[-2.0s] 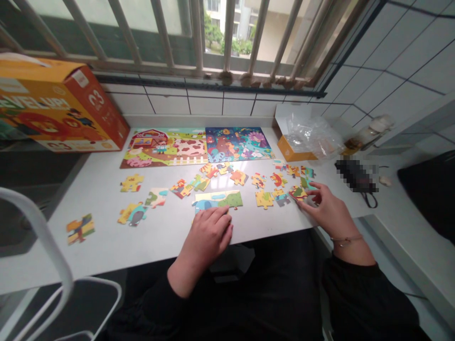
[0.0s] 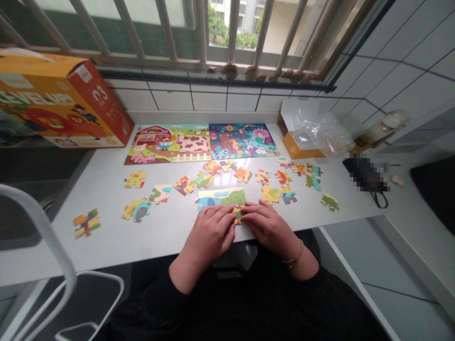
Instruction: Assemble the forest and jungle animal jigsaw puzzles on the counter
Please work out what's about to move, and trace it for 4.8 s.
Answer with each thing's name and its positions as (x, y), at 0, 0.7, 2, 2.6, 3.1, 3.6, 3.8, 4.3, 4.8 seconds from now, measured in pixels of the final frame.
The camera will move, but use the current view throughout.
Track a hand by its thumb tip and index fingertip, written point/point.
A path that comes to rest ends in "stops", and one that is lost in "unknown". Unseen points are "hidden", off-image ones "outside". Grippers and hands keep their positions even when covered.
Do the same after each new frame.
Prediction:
tree puzzle piece: (238, 213) (238, 213) (233, 204) stops
lion cub head puzzle piece: (185, 186) (185, 186) (153, 188) (157, 188) (157, 188) (157, 188) (157, 188) (157, 188) hidden
yellow red-patterned puzzle piece: (262, 177) (262, 177) (265, 177) (280, 179) stops
green and yellow puzzle piece: (203, 179) (203, 179) (172, 178) stops
grey and orange puzzle piece: (227, 166) (227, 166) (232, 165) (253, 165) stops
left hand: (232, 225)/(239, 218) (237, 227)/(235, 224) (199, 193)/(197, 180) (219, 216)/(223, 208) (219, 215)/(221, 202) (218, 215)/(221, 202) (218, 215)/(219, 207) (218, 215)/(219, 209) (171, 198)/(164, 186)
right hand: (249, 223)/(241, 221) (247, 222)/(240, 219) (229, 181)/(225, 172) (263, 273)/(252, 262) unknown

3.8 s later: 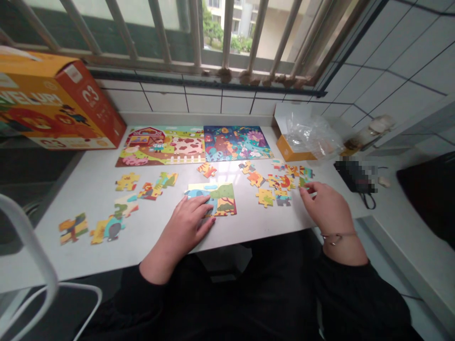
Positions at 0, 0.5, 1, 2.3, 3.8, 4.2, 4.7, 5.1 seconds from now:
lion cub head puzzle piece: (149, 191) (149, 191) hidden (222, 224) (229, 226) stops
left hand: (211, 218)/(213, 210) (211, 219)/(213, 212) (163, 201)/(156, 189) (223, 219)/(210, 222) (227, 236)/(229, 220) (229, 239)/(228, 221) (228, 235)/(227, 221) (228, 235)/(228, 220)
right hand: (301, 187)/(303, 187) (274, 206)/(273, 209) (270, 211)/(270, 217) (241, 237)/(243, 224) (238, 231)/(232, 220) (234, 236)/(233, 222) (236, 233)/(235, 224) (239, 231)/(241, 227)

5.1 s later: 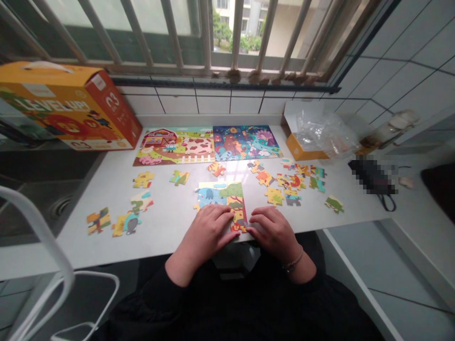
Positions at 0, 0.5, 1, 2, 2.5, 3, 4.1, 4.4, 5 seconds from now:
red lion head puzzle piece: (295, 181) (295, 181) (299, 181) (226, 221) (223, 221) (220, 221) stops
left hand: (237, 232)/(237, 217) (234, 227)/(234, 213) (233, 226)/(232, 212) (218, 237)/(219, 217) (215, 231)/(219, 224) (213, 229)/(218, 222) (126, 222)/(108, 220) (138, 216)/(127, 206) (149, 203)/(143, 191)
right hand: (248, 228)/(250, 224) (298, 184)/(301, 183) (293, 185)/(304, 183) (232, 230)/(225, 211) (230, 229)/(226, 214) (227, 231)/(226, 228) (241, 228)/(243, 237) stops

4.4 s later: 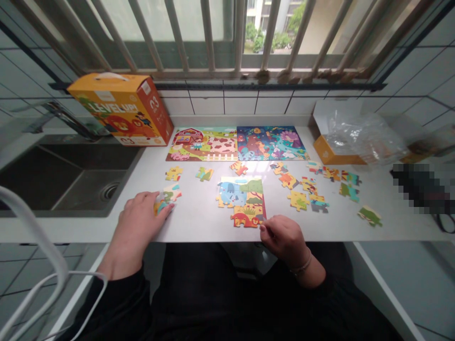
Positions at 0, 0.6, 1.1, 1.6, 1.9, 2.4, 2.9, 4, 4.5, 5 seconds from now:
partly assembled jungle puzzle: (242, 201) (242, 201) (242, 201) (242, 201) (242, 201) (242, 201) (242, 201) (241, 191) stops
lion body puzzle piece: (239, 169) (239, 169) (240, 166) (238, 163) (228, 199) (244, 239) (246, 240) (242, 222) stops
left hand: (169, 204)/(160, 194) (178, 193)/(173, 183) (246, 170)/(233, 166) (239, 167)/(231, 167) (236, 202)/(227, 191) (247, 235)/(235, 240) (247, 235)/(239, 241) (232, 213)/(238, 207) (242, 231)/(244, 217) (241, 230)/(245, 216)
right hand: (263, 226)/(264, 235) (261, 225)/(264, 234) (261, 224)/(263, 234) (261, 224)/(263, 233) (260, 223)/(262, 232) (248, 242)/(252, 227) (245, 253)/(245, 232) (247, 230)/(243, 221) (247, 230)/(240, 216) (252, 226)/(245, 219)

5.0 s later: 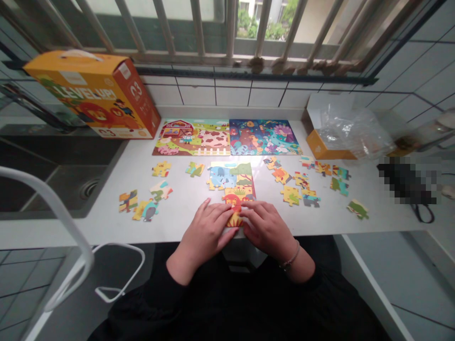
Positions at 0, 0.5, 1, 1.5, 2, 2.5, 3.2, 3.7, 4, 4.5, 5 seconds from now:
partly assembled jungle puzzle: (232, 187) (232, 187) (232, 187) (232, 187) (232, 187) (232, 187) (232, 187) (232, 187) (232, 187) (232, 187) (243, 186)
orange and yellow corner puzzle piece: (281, 176) (281, 176) (281, 176) (281, 174) (256, 201) (250, 212) (250, 214) (251, 215) (265, 211) stops
left hand: (234, 227)/(237, 213) (232, 224)/(239, 211) (231, 224)/(239, 214) (231, 224)/(239, 215) (231, 224)/(239, 215) (231, 224)/(238, 215) (231, 225)/(240, 218) (231, 226)/(240, 218) (218, 218)/(224, 205) (205, 216)/(207, 203) (238, 225)/(242, 212)
right hand: (245, 223)/(238, 216) (250, 223)/(246, 226) (271, 205)/(264, 205) (283, 180)/(284, 169) (262, 204)/(262, 194) (253, 214)/(253, 202) (250, 214)/(249, 206) (250, 215)/(247, 211) (252, 216)/(249, 212) (262, 210)/(258, 208) (300, 179)/(312, 172)

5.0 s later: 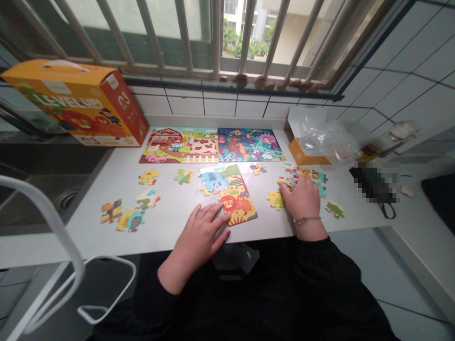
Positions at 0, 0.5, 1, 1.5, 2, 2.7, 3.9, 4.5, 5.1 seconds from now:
yellow red-patterned puzzle piece: (284, 183) (285, 184) (284, 184) (283, 184) (281, 182) (226, 205) (214, 207) (209, 203) (200, 188)
left hand: (226, 231)/(230, 218) (225, 232)/(228, 225) (225, 232)/(226, 228) (181, 210)/(177, 196) (159, 202)/(159, 191) (224, 224)/(224, 201) (210, 214)/(214, 204) (208, 210)/(209, 201) (195, 193)/(201, 184)
right hand: (284, 184)/(294, 177) (282, 187)/(294, 174) (282, 187)/(292, 176) (282, 187)/(291, 176) (280, 185)/(291, 174) (231, 213)/(231, 206) (243, 215)/(241, 214) stops

